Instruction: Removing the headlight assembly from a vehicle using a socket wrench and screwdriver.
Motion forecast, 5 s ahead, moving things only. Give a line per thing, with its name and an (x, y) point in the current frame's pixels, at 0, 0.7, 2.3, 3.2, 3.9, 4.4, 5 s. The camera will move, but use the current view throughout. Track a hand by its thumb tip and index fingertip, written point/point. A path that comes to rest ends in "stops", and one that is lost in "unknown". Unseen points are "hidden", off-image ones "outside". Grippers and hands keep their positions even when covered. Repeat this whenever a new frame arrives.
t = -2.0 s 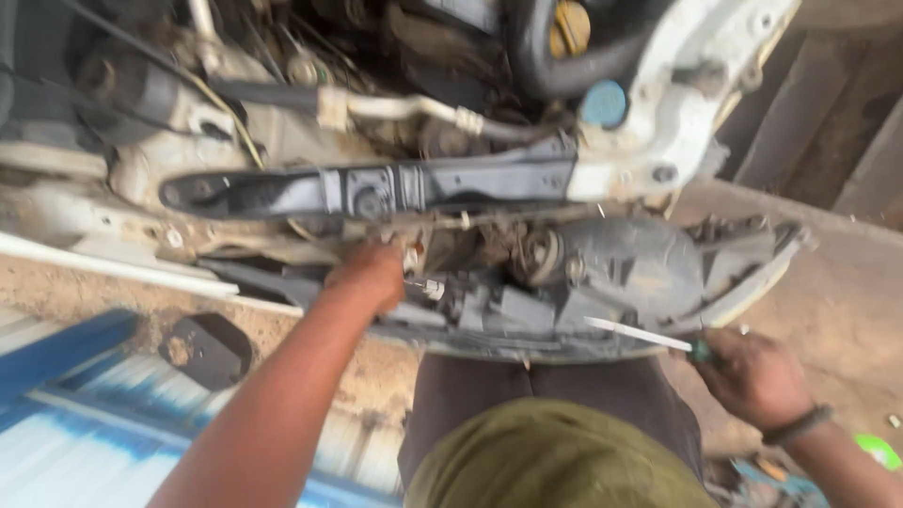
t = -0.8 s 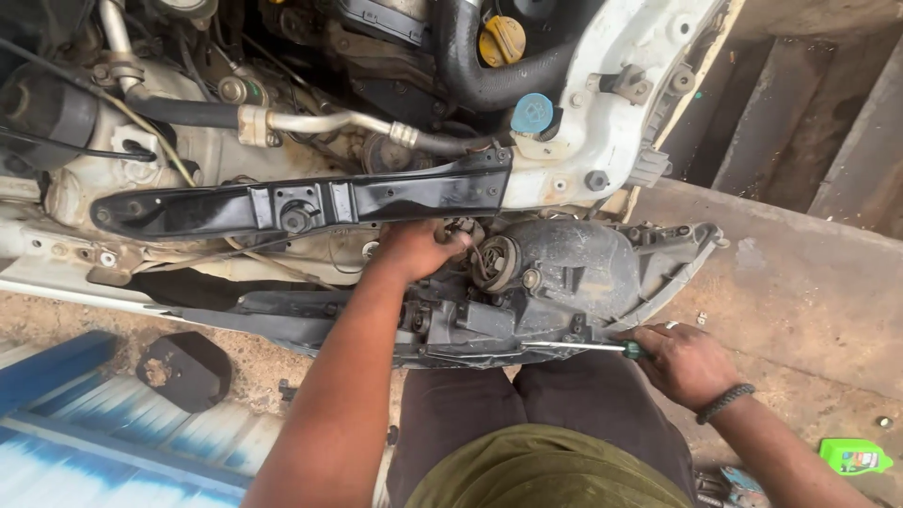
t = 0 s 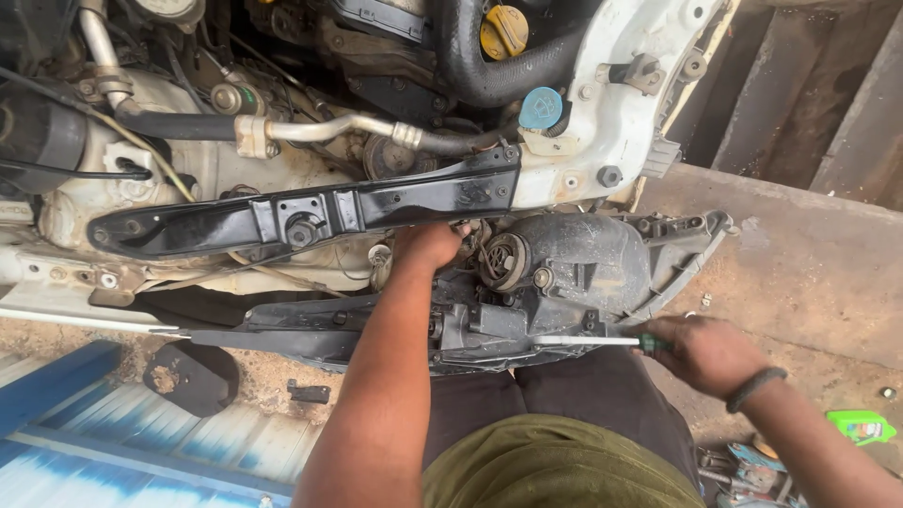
green-handled screwdriver: (624, 341) (542, 230) (553, 232) (538, 224) (598, 88) (457, 124) hidden
gray-black headlight assembly: (487, 301) (489, 294) (489, 310) (491, 308) (471, 297) stops
left hand: (470, 224)/(446, 215) (470, 201)/(456, 189) (454, 220)/(441, 207) (444, 223)/(437, 221) (464, 211)/(445, 211) (463, 207)/(448, 206) (471, 212)/(454, 213)
right hand: (652, 347)/(630, 318) (543, 243)/(545, 227) (564, 242)/(564, 232) (547, 230)/(546, 223) (630, 85)/(632, 56) (459, 146)/(464, 129) (445, 147)/(461, 120)

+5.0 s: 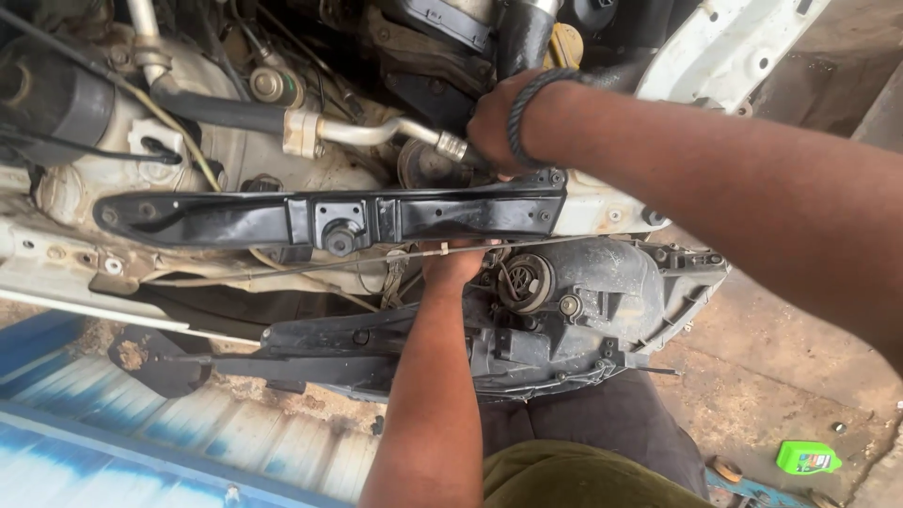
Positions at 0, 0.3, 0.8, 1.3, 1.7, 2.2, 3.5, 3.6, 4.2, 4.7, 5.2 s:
green-handled screwdriver: hidden hidden hidden hidden hidden hidden (625, 205) (670, 284) (573, 259) (568, 255) (558, 250)
gray-black headlight assembly: (505, 325) (507, 315) (508, 314) (508, 314) (499, 316) (507, 309) (493, 332) (490, 332) (480, 331) (481, 323) (478, 318)
left hand: (497, 237)/(476, 235) (495, 228)/(471, 234) (496, 225)/(470, 223) (491, 224)/(464, 225) (490, 228)/(463, 213) (476, 236)/(466, 238) (471, 237)/(454, 228) (469, 239)/(456, 231) (468, 235)/(452, 222) (465, 234)/(451, 224) (464, 230)/(444, 222)
right hand: (500, 178)/(513, 152) (489, 170)/(505, 150) (498, 162)/(522, 144) (503, 160)/(534, 155) (506, 168)/(525, 163) (503, 166)/(522, 165) (662, 227)/(671, 203) (703, 303)/(699, 279) (585, 270)/(584, 259) (581, 264)/(580, 257) (571, 256)/(575, 260)

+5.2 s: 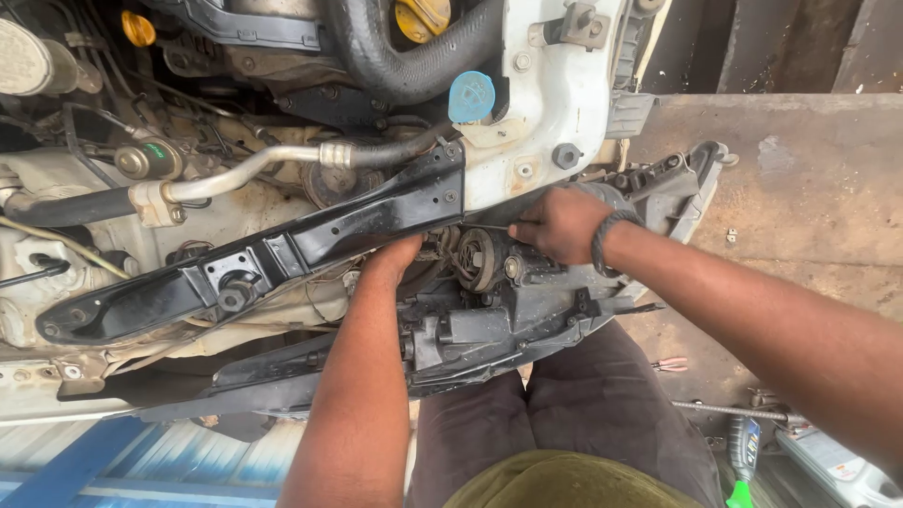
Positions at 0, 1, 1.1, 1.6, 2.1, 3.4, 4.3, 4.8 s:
green-handled screwdriver: (501, 227) hidden hidden hidden hidden (465, 262) outside outside
gray-black headlight assembly: (463, 305) (471, 319) (462, 320) (447, 312) (449, 317) (463, 302) (467, 288) (462, 298)
left hand: (424, 222)/(408, 216) (419, 218)/(402, 208) (419, 224)/(405, 215) (403, 217)/(386, 214) (405, 224)/(390, 221) (430, 203)/(387, 190) (376, 263)/(371, 241) (385, 270)/(389, 261)
right hand: (513, 231)/(525, 232) (537, 191)/(528, 177) (530, 194)/(523, 179) (525, 197)/(513, 181) (521, 192)/(512, 181) (526, 261)/(499, 228) (128, 361)/(43, 381) (492, 263)/(480, 254)

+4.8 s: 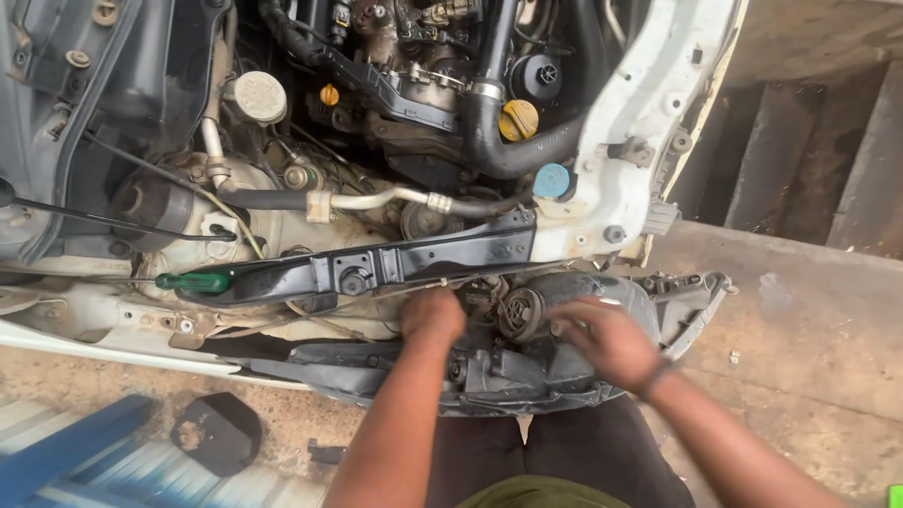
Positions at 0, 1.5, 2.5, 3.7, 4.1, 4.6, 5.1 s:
gray-black headlight assembly: (515, 349) (520, 362) (520, 362) (520, 362) (520, 362) (507, 362) (500, 377)
small bulb with beige socket and wires: hidden hidden (480, 309) (469, 302) (476, 327) (486, 364) hidden
left hand: (452, 309)/(454, 302) (455, 281)/(458, 278) (463, 271)/(466, 269) (435, 274)/(433, 272) (465, 272)/(448, 273) (476, 296)/(464, 281) (488, 284)/(478, 275)
right hand: (561, 321)/(550, 312) (519, 360)/(480, 339) (477, 309)/(485, 326) (481, 311)/(488, 327) (498, 346)/(493, 350) (495, 374)/(488, 357) (508, 411)/(484, 362)

